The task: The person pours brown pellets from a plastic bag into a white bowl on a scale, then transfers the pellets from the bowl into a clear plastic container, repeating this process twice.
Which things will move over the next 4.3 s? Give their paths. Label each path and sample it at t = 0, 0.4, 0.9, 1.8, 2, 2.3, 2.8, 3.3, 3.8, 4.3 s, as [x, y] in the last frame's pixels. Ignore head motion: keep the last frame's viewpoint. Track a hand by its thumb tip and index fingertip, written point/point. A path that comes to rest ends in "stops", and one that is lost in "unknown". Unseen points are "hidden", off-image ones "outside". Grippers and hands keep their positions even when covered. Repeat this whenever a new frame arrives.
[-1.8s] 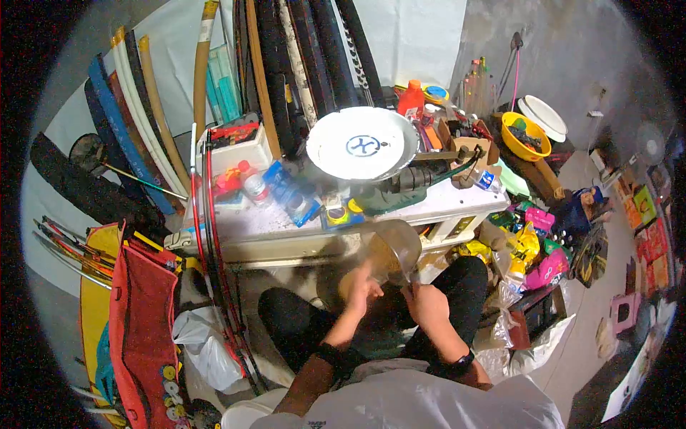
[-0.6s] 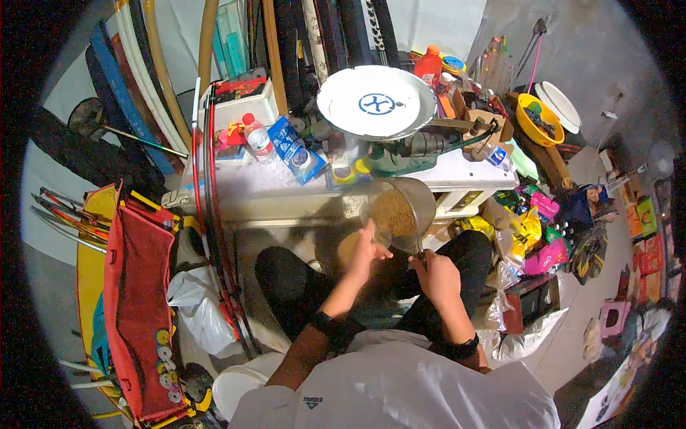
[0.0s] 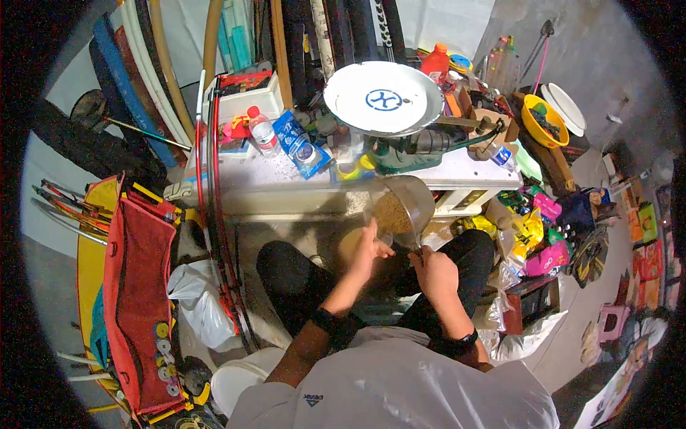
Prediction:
clear plastic scoop: [404, 207] [407, 205] [409, 204] [401, 202] [397, 203] [412, 203] [409, 243] [367, 246] [372, 249] [395, 243]
clear plastic bag: [358, 242] [359, 241] [361, 238] [360, 238] [360, 239] [368, 228] [344, 240] [342, 249] [341, 251] [350, 216]
left hand: [365, 227]/[375, 221] [367, 225]/[376, 220] [371, 220]/[382, 214] [366, 219]/[379, 213] [367, 217]/[384, 214] [355, 223]/[369, 219] [334, 221]/[337, 219] [325, 236]/[320, 220] [327, 240]/[327, 219] [330, 222]/[337, 211]
right hand: [413, 258]/[425, 258] [415, 256]/[426, 259] [417, 255]/[428, 236] [415, 255]/[423, 234] [416, 258]/[422, 233] [424, 255]/[430, 243] [420, 261]/[427, 269] [379, 274]/[376, 274] [386, 276]/[387, 272] [378, 235]/[359, 245]

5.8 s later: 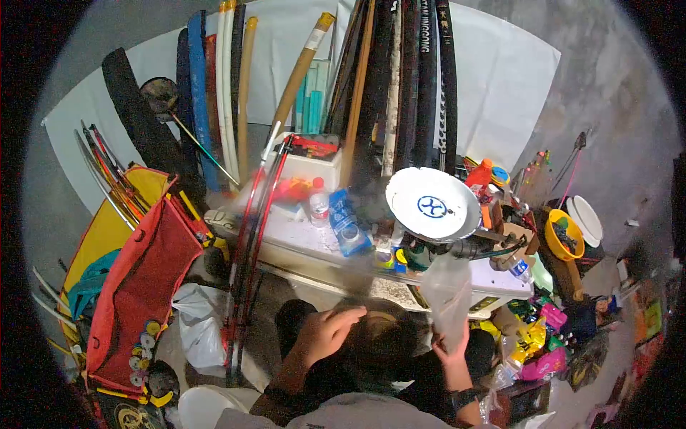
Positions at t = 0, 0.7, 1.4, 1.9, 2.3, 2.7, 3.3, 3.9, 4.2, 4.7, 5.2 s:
clear plastic bag: [447, 297] [489, 204] [465, 205] [462, 194] [451, 186] [452, 179] [461, 170] [450, 177] [449, 178] [454, 166] [457, 172]
left hand: [351, 323]/[362, 310] [346, 324]/[359, 310] [338, 329]/[349, 315] [334, 328]/[339, 311] [340, 329]/[343, 312] [332, 330]/[333, 313] [336, 330]/[339, 314] [332, 332]/[335, 314] [332, 333]/[336, 315] [334, 331]/[339, 317] [327, 331]/[334, 320]
right hand: [465, 318]/[450, 312] [521, 213]/[511, 210] [499, 192]/[487, 192] [503, 164]/[483, 171] [478, 164]/[471, 157] [471, 149]/[468, 151] [481, 140]/[476, 142] [463, 146]/[460, 149] [467, 145]/[462, 146] [477, 136]/[468, 139] [471, 141]/[466, 149]

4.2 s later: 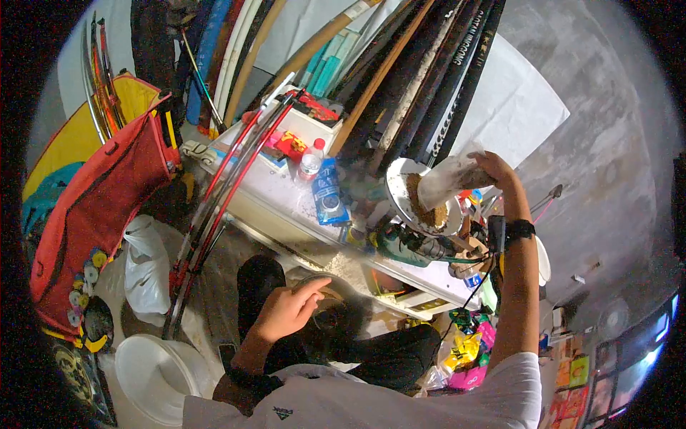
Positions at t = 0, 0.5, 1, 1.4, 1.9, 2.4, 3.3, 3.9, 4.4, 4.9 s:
clear plastic bag: [448, 180] [457, 172] [456, 178] [458, 169] [466, 171] [457, 174] [460, 186] [464, 189] [467, 192] [477, 191]
left hand: [318, 298]/[326, 281] [319, 297]/[327, 283] [313, 295]/[322, 286] [309, 296]/[319, 288] [303, 292]/[314, 285] [302, 293]/[314, 286] [311, 298]/[321, 290] [387, 264]/[385, 255] [453, 214]/[441, 201] [445, 208]/[438, 204]
right hand: [474, 158]/[468, 157] [486, 154]/[476, 154] [478, 156]/[470, 161] [477, 164]/[479, 169] [486, 150]/[485, 163] [482, 164]/[484, 166] [484, 172]/[484, 172] [485, 176]/[491, 183] [482, 185]/[486, 194] [495, 177]/[500, 190]

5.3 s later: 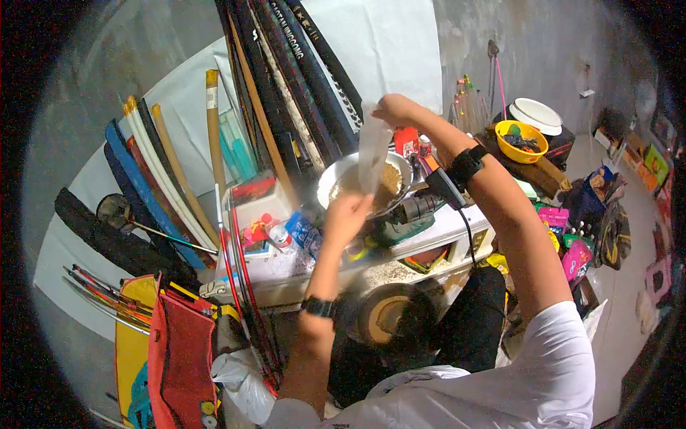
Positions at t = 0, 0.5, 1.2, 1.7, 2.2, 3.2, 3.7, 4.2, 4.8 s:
clear plastic bag: [372, 150] [376, 138] [376, 142] [373, 135] [376, 143] [367, 138] [381, 160] [371, 316] [398, 298]
left hand: [369, 200]/[356, 214] [306, 330]/[307, 346] [302, 339]/[305, 354] [296, 339]/[300, 356] [297, 339]/[301, 356] [305, 340]/[308, 357] [318, 336]/[320, 342] [348, 318]/[345, 305] [340, 326]/[338, 321]
right hand: [372, 115]/[386, 118] [374, 108]/[386, 106] [369, 105]/[378, 109] [367, 101]/[380, 107] [378, 109]/[376, 107] [375, 102]/[374, 108] [402, 220]/[396, 192] [407, 324]/[396, 307] [411, 315]/[409, 314]

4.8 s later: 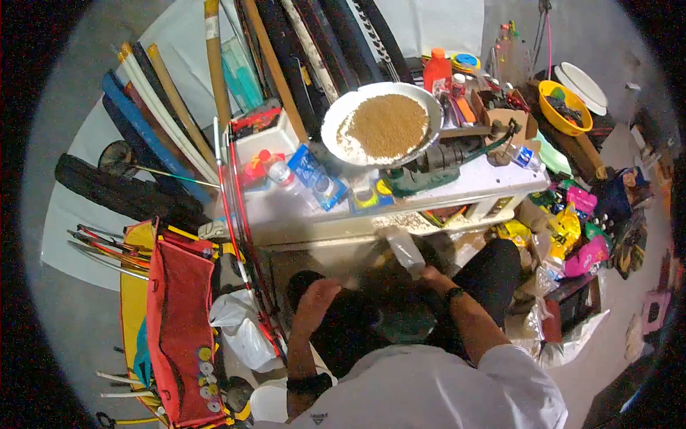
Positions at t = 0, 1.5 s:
left hand: [334, 291]/[334, 283] [331, 262]/[334, 260]
right hand: [417, 273]/[416, 271] [404, 295]/[404, 295]

